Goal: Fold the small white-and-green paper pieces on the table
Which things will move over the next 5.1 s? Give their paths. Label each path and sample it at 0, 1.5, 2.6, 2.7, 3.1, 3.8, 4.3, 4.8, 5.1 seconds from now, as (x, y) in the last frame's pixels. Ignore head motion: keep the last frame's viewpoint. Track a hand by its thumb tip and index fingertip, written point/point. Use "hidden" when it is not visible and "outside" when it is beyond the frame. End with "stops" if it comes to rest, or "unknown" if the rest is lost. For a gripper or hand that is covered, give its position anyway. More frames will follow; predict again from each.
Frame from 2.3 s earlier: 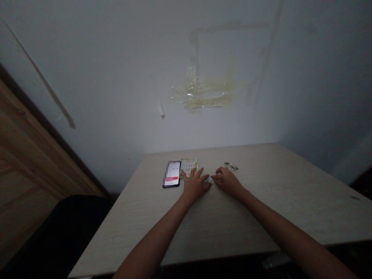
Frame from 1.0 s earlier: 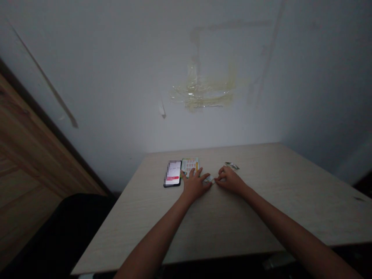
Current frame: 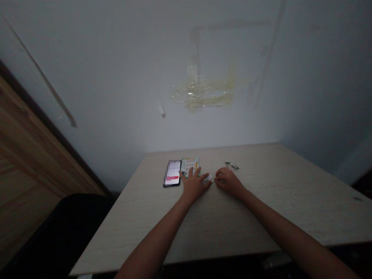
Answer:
left hand: (212, 182)/(209, 174) (206, 181)/(207, 177) (205, 183)/(208, 180) (205, 181)/(206, 180) (204, 179)/(205, 178) (204, 179)/(205, 179) (204, 181)/(205, 180) (204, 179)/(205, 179) (204, 178)/(205, 179)

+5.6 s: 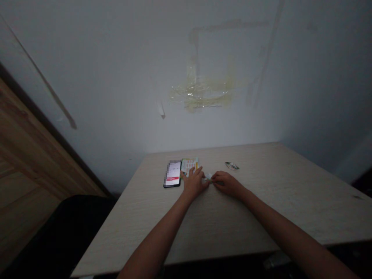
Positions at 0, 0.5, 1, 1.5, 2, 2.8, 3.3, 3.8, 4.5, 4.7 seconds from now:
right hand: (215, 184)/(211, 185) (215, 180)/(214, 181) (217, 179)/(215, 179) (217, 180)/(212, 180) (215, 180)/(212, 181) (215, 179)/(215, 180) (214, 179)/(215, 179) stops

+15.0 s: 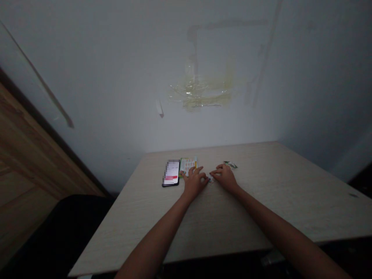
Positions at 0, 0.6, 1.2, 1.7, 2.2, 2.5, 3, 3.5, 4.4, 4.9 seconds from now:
right hand: (212, 173)/(211, 173) (212, 178)/(211, 179) (212, 181)/(212, 181) (212, 184)/(211, 183) (212, 179)/(211, 179) (212, 182)/(211, 181) (213, 180)/(212, 180) (212, 178)/(211, 178) (212, 177)/(211, 176) (212, 173)/(211, 173)

